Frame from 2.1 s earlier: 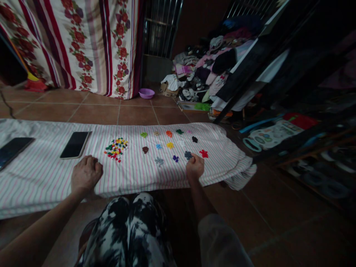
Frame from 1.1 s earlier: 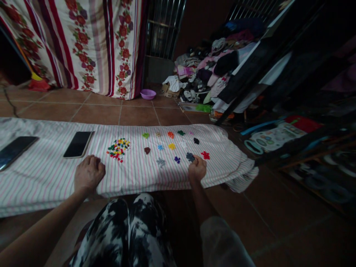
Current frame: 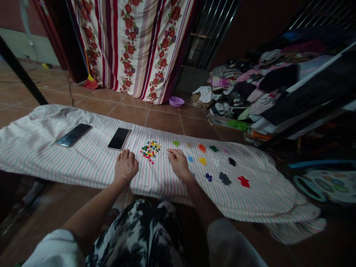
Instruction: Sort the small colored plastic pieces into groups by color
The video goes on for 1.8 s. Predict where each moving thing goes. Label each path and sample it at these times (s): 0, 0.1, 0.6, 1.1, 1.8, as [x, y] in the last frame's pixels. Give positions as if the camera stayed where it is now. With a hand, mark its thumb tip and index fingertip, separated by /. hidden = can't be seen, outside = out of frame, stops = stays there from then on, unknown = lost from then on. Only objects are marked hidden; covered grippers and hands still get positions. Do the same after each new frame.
right hand: [170, 154]/[167, 151] [161, 152]/[157, 149] [153, 148]/[150, 147] [152, 148]/[150, 147] [157, 148]/[158, 148]

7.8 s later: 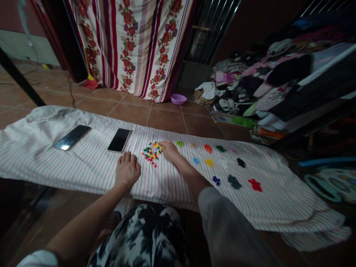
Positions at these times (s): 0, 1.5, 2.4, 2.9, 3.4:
right hand: [163, 147]/[157, 144] [156, 148]/[150, 145] [162, 143]/[156, 141] [162, 144]/[157, 143] [162, 143]/[159, 141]

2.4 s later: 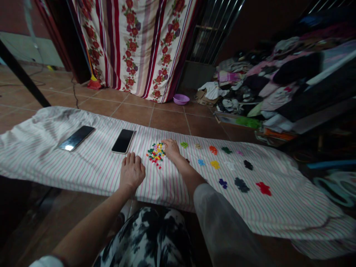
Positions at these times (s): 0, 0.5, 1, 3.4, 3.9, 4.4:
dark green plastic piece: [163, 142] [163, 144] [165, 142] [231, 152] [230, 152] hidden
right hand: [166, 145]/[160, 142] [166, 146]/[160, 145] [166, 145]/[163, 142] [235, 154]/[231, 152] [237, 155]/[234, 152] [214, 149]/[210, 148]

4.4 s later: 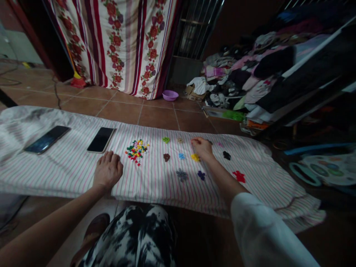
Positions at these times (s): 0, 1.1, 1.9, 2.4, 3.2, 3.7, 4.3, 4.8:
lilac plastic piece: hidden hidden hidden [136, 144] [146, 140] [172, 139] [202, 145] [218, 144]
right hand: [194, 142]/[191, 140] [138, 145]/[135, 143] [136, 145]/[132, 147] [140, 145]/[135, 145] [148, 141]/[146, 139] [173, 137]/[171, 137] [202, 144]/[204, 142] [215, 143]/[219, 142]

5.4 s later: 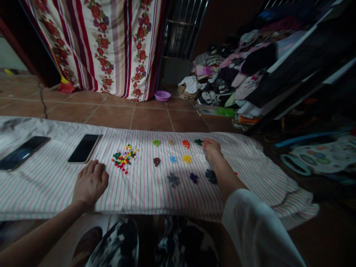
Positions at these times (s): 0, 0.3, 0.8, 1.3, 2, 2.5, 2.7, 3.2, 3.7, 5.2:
small pale plastic piece: hidden hidden hidden hidden hidden hidden hidden [118, 154] [134, 147] [155, 143]
right hand: [201, 143]/[202, 140] [204, 143]/[204, 140] [173, 143]/[174, 142] [125, 154]/[119, 153] [119, 155]/[114, 156] [119, 156]/[115, 155] [117, 156]/[115, 158] [120, 154]/[116, 155] [135, 148]/[132, 147] [157, 143]/[154, 143]

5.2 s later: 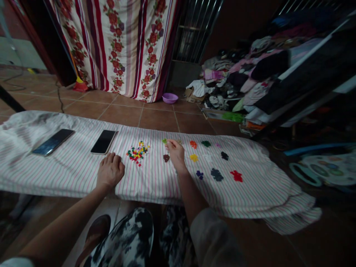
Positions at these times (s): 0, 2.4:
right hand: [168, 141]/[165, 142] [219, 156]/[208, 148]

